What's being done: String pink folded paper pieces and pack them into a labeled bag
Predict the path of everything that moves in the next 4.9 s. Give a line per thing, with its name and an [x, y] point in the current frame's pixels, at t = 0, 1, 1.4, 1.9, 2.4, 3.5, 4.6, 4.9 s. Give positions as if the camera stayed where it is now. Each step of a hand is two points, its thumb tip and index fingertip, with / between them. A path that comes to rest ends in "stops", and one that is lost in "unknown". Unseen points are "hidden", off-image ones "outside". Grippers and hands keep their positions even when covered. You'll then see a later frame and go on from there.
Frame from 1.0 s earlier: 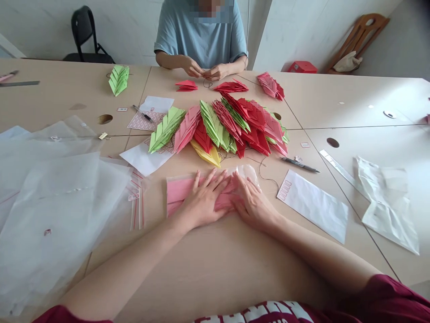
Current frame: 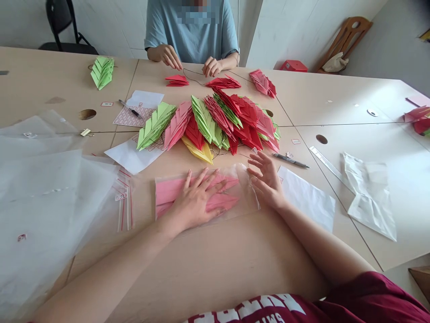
right hand: [255, 177]/[258, 154] [240, 196]/[243, 165] [236, 206]/[239, 166] [237, 212]/[239, 166] [237, 214]/[238, 166] [237, 214]/[239, 165] [243, 207]/[235, 182] [250, 197]/[251, 171]

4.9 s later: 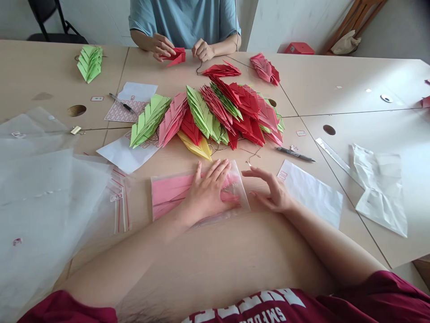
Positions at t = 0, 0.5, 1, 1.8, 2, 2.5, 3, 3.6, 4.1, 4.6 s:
small red-bordered label sticker: hidden hidden [237, 171] [229, 178] stops
right hand: [251, 195]/[252, 169] [243, 202]/[232, 183] [254, 174]/[241, 171] [244, 176]/[231, 177] [243, 178]/[230, 177] [237, 189]/[229, 181] [237, 192]/[230, 181] [241, 199]/[230, 177] [244, 189]/[233, 179] [239, 187]/[231, 175]

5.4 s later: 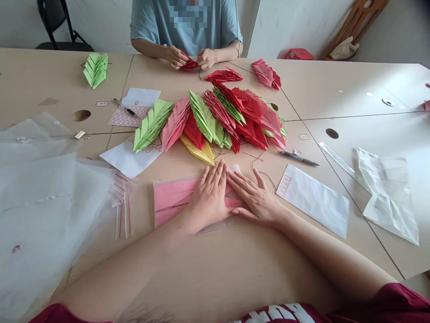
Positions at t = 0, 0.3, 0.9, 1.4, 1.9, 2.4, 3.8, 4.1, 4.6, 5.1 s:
right hand: [232, 213]/[227, 178] [232, 216]/[225, 181] [234, 216]/[226, 184] [238, 213]/[230, 190] [239, 211]/[230, 190] [246, 209]/[238, 195] [221, 206]/[218, 173] [202, 221]/[198, 180] stops

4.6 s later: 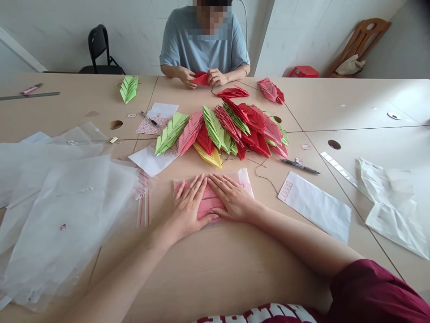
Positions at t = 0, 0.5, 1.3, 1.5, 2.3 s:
right hand: [210, 215]/[207, 180] [210, 214]/[207, 180] [207, 219]/[200, 188] stops

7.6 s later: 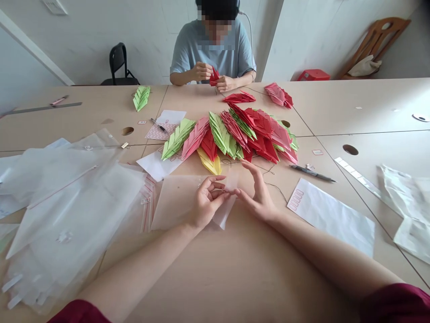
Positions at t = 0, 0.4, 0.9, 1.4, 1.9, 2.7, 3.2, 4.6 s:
left hand: [232, 193]/[225, 179] [232, 194]/[233, 196] [231, 194]/[232, 195] [233, 196]/[234, 199] [232, 196]/[232, 201] stops
right hand: [237, 191]/[241, 168] [244, 177]/[246, 164] [234, 193]/[229, 190] [236, 196]/[229, 196] [236, 192]/[234, 195] [234, 189]/[237, 195] [235, 184]/[237, 191] [245, 177]/[243, 183]

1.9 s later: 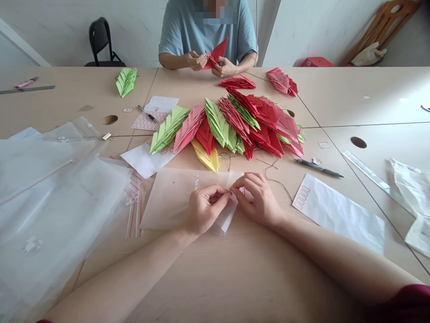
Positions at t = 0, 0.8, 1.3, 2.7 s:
empty clear plastic bag: [186, 200] [186, 199] [187, 199] [183, 215]
right hand: [236, 190]/[234, 194] [234, 188]/[237, 194] [236, 182]/[237, 189] [247, 173]/[244, 180]

